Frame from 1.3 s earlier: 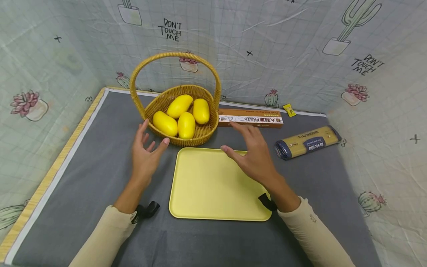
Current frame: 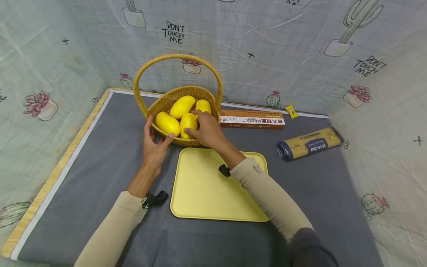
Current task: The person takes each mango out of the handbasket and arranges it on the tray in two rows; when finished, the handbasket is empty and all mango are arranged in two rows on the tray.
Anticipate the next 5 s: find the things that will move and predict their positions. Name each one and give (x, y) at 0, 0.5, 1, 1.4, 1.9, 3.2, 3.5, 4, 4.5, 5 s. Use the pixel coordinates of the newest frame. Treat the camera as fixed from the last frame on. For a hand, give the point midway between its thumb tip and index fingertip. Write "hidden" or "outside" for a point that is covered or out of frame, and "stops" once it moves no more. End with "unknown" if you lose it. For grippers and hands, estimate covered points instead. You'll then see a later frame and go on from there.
yellow mango: (188, 125) (186, 125) (186, 123) (186, 120) (188, 118) (197, 159) stops
right hand: (186, 121) (184, 120) (182, 119) (183, 116) (186, 116) (197, 161) (196, 161) (196, 159) (197, 122) (193, 106)

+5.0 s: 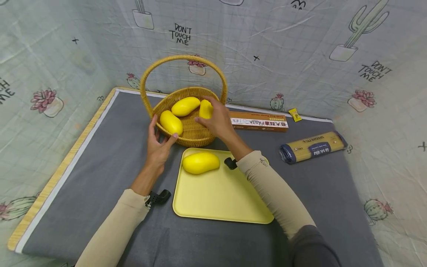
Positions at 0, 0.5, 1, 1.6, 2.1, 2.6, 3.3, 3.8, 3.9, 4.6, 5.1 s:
yellow mango: (206, 110) (203, 109) (197, 121) (193, 124) (194, 121) (198, 117) (214, 124) (231, 141) (234, 145) (244, 160) (244, 160)
right hand: (197, 107) (196, 105) (190, 115) (190, 124) (192, 122) (195, 117) (210, 124) (230, 142) (233, 146) (243, 161) (242, 160)

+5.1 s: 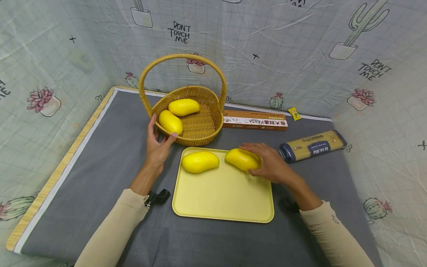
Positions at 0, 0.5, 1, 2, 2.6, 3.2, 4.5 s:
yellow mango: (171, 122) (171, 122) (171, 122) (170, 122) (170, 121) (171, 116) (182, 139)
right hand: (241, 159) (222, 139) (193, 123) (169, 117) (167, 120) (169, 114) (184, 142)

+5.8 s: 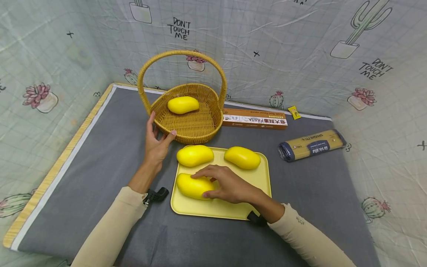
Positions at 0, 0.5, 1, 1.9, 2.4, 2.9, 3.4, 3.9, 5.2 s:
right hand: (196, 187) (197, 175) (196, 138) (184, 104) (180, 105) (179, 104) (176, 106) (175, 110) (178, 113)

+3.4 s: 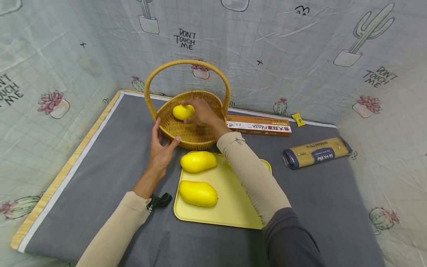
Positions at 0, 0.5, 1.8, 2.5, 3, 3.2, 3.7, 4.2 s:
yellow mango: (185, 112) (183, 117) (186, 119) (190, 124) (203, 135) (210, 141) (226, 156) (239, 173)
right hand: (181, 112) (180, 116) (183, 119) (187, 123) (199, 135) (207, 141) (224, 157) (236, 174)

